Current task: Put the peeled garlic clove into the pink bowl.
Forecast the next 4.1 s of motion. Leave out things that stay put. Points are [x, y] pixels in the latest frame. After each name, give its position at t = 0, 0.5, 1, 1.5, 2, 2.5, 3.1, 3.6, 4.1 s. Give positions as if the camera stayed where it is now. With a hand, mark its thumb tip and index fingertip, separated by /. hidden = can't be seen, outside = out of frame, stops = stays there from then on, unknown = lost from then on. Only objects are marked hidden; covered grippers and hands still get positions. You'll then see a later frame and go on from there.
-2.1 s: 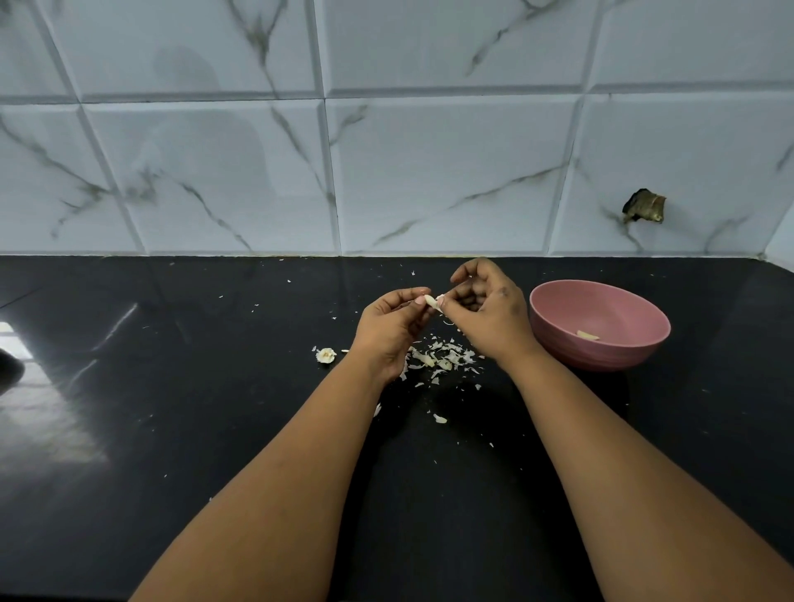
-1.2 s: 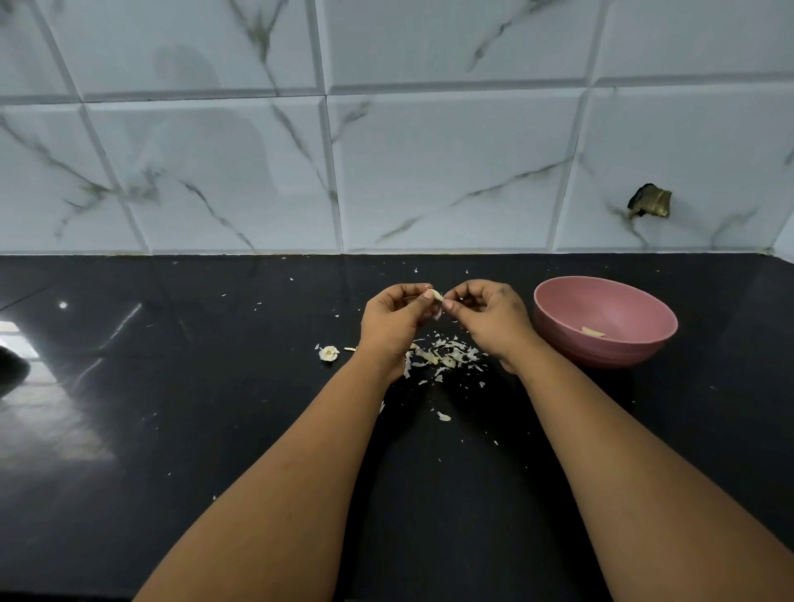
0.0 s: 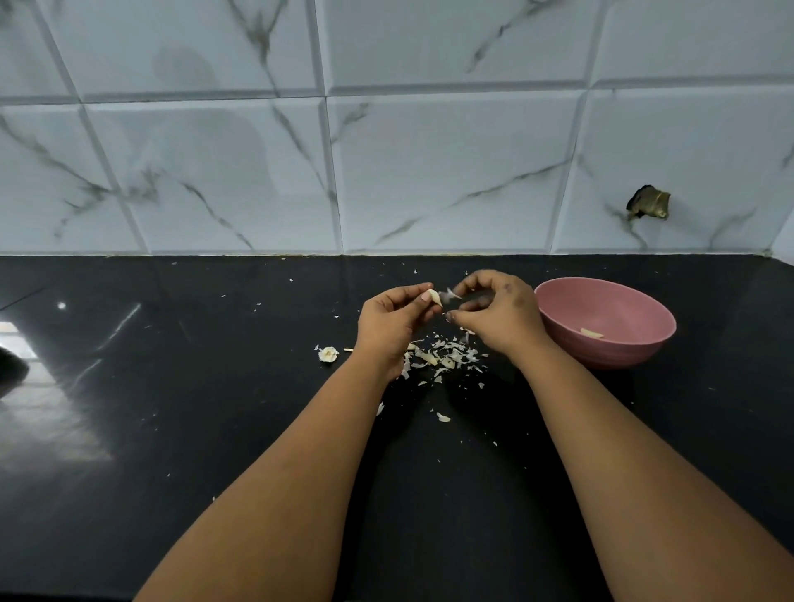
left hand: [430, 298]/[435, 290] [437, 301]/[441, 293] [438, 301]/[441, 293] [429, 299]/[432, 289] [437, 298]/[437, 292] [429, 298]/[438, 287] [432, 301]/[433, 283] [421, 305]/[425, 287] [431, 301]/[419, 281]
right hand: [448, 313]/[454, 301] [439, 298]/[444, 300] [442, 300]/[443, 303] [440, 300]/[439, 297] [443, 301]/[446, 307] [443, 294]/[437, 302] [462, 287]/[456, 302] [458, 319]/[451, 311] [443, 313]/[447, 314]

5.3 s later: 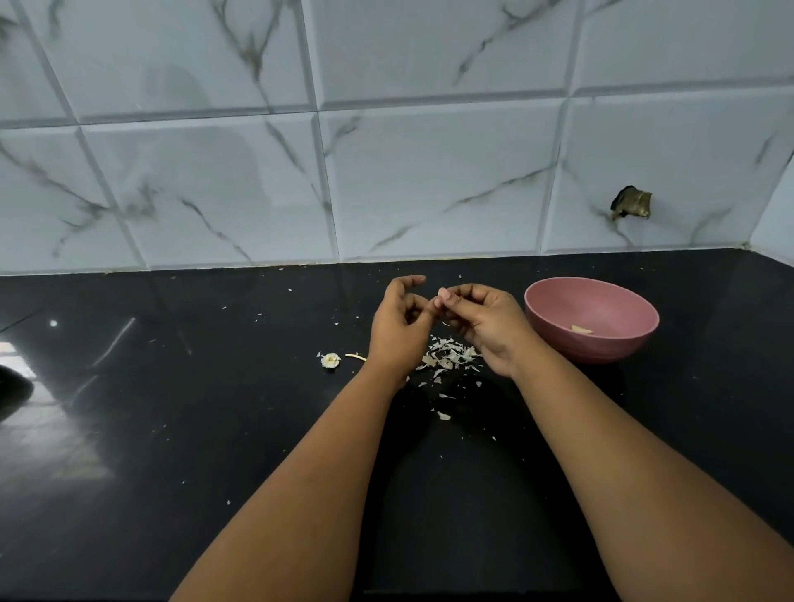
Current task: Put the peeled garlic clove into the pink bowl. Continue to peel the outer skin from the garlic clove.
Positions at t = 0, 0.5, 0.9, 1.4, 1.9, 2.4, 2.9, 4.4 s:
left hand: [438, 298]/[425, 281] [435, 300]/[431, 317] [389, 304]/[397, 308] [367, 314]/[369, 307] [361, 324]/[362, 308] [379, 337]/[385, 310] [360, 328]/[350, 292] [369, 303]/[365, 311]
right hand: [438, 294]/[441, 296] [454, 284]/[446, 281] [461, 307]/[453, 302] [429, 336]/[415, 328] [453, 324]/[444, 321] [434, 321]/[423, 322] [399, 322]/[382, 328] [405, 352]/[393, 349]

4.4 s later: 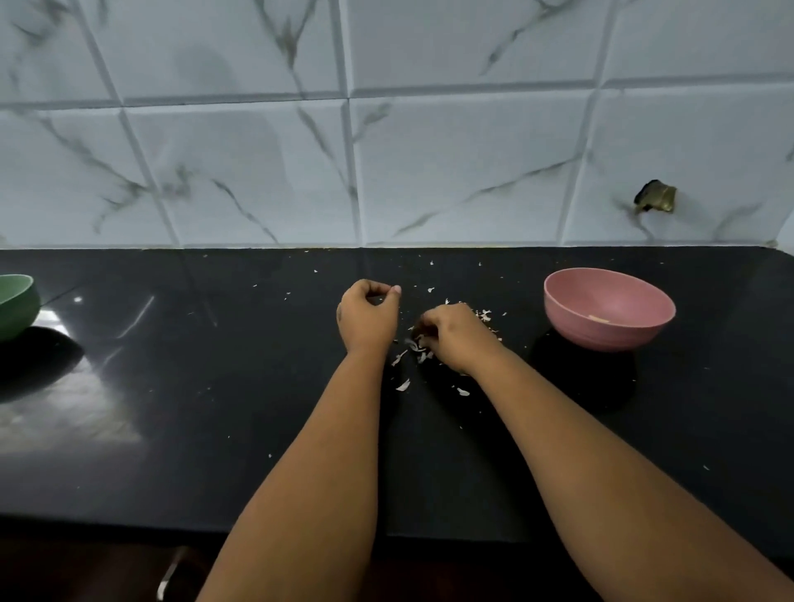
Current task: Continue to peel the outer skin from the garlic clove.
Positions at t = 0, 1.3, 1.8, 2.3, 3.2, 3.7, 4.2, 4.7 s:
small white garlic clove: hidden [453, 290] [451, 291] [442, 276] [454, 287] stops
left hand: [393, 285]/[389, 293] [452, 296]/[454, 294] [449, 294]/[448, 293] [443, 286]/[445, 283] [447, 287]/[455, 287] [456, 299]/[458, 292] [449, 294]/[454, 290] [448, 294]/[454, 299]
right hand: [425, 333]/[414, 330] [454, 291]/[458, 290] [458, 289]/[460, 293] [478, 271]/[466, 281] [454, 279]/[459, 285] [458, 286]/[454, 286] [458, 283]/[453, 284] [457, 288]/[450, 292]

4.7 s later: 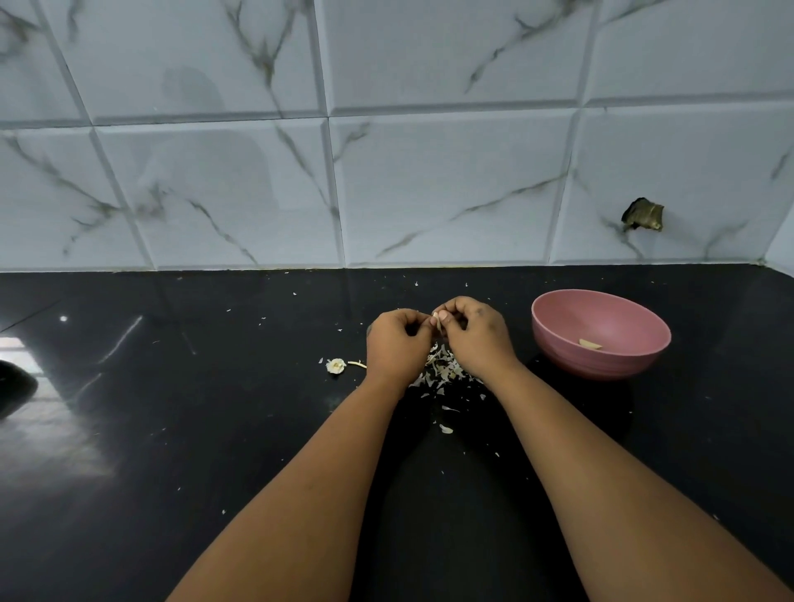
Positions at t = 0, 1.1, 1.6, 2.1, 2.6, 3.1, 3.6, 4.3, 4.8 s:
small white garlic clove: [435, 317] [437, 308] [437, 314] [448, 330] [436, 305] [433, 306] [438, 311] stops
left hand: [431, 319]/[438, 324] [434, 314]/[434, 314] [442, 325]/[440, 317] [450, 339]/[448, 329] [433, 317]/[442, 316] [432, 318]/[434, 313] [439, 321]/[435, 312] [431, 312]/[434, 316] [427, 304]/[430, 310]
right hand: [441, 312]/[434, 316] [436, 312]/[438, 304] [442, 312]/[438, 313] [456, 332]/[447, 328] [466, 310]/[465, 320] [470, 324]/[448, 304] [439, 308]/[445, 304] [433, 319]/[432, 307] [441, 315]/[438, 297]

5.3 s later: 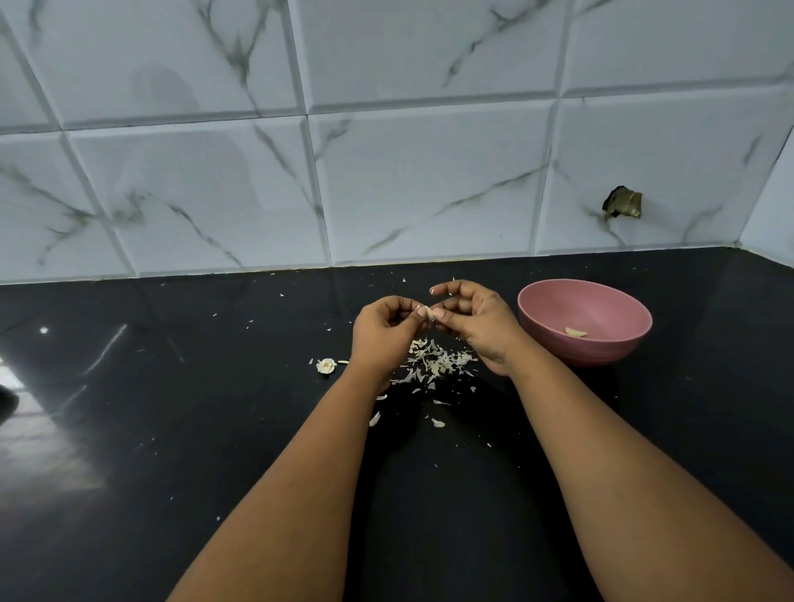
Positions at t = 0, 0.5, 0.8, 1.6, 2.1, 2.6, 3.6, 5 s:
small white garlic clove: [429, 314] [429, 315] [428, 314] [429, 297] [427, 298] [430, 303] [424, 300] [436, 299]
left hand: [422, 312]/[424, 315] [417, 311]/[424, 314] [416, 310]/[424, 314] [408, 306]/[418, 318] [427, 303]/[430, 296] [423, 304]/[429, 303] [423, 309]/[421, 295] [422, 307]/[429, 310]
right hand: [430, 314]/[429, 294] [431, 315]/[430, 295] [430, 316]/[428, 301] [430, 300]/[425, 296] [432, 294]/[430, 300] [429, 303]/[432, 316] [432, 297]/[428, 294] [438, 300]/[436, 291]

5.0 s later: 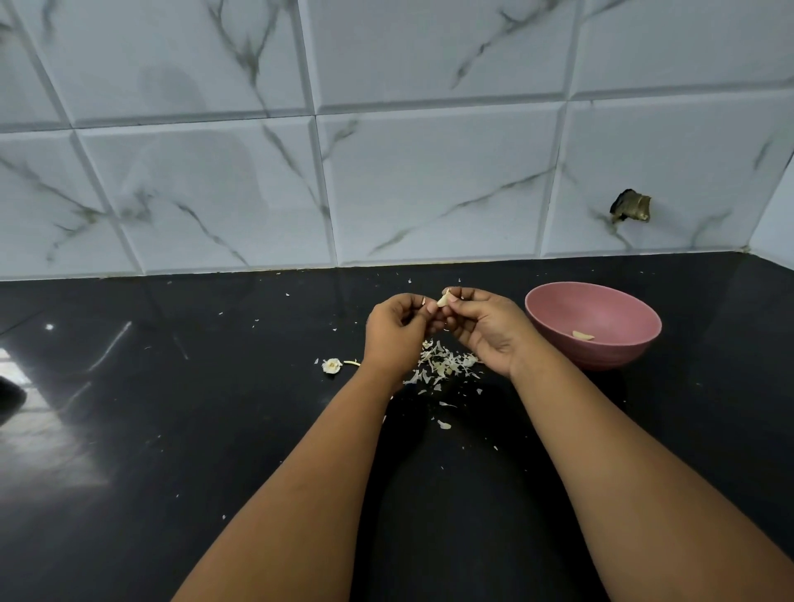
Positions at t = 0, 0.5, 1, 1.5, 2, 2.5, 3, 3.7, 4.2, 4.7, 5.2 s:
left hand: [429, 308]/[436, 311] [418, 308]/[420, 318] [419, 320]/[419, 336] [438, 305]/[439, 305] [434, 307]/[436, 316] [435, 304]/[434, 319] [436, 299]/[436, 303] [427, 300]/[431, 304] [424, 300]/[428, 310] [440, 342]/[430, 340] [438, 310]/[409, 292]
right hand: [444, 302]/[443, 292] [433, 309]/[430, 301] [454, 293]/[450, 286] [443, 293]/[442, 297] [437, 296]/[435, 301] [438, 294]/[432, 297] [439, 293]/[440, 295] [435, 301]/[435, 297] [434, 302]/[430, 298] [445, 302]/[446, 292] [439, 304]/[440, 299]

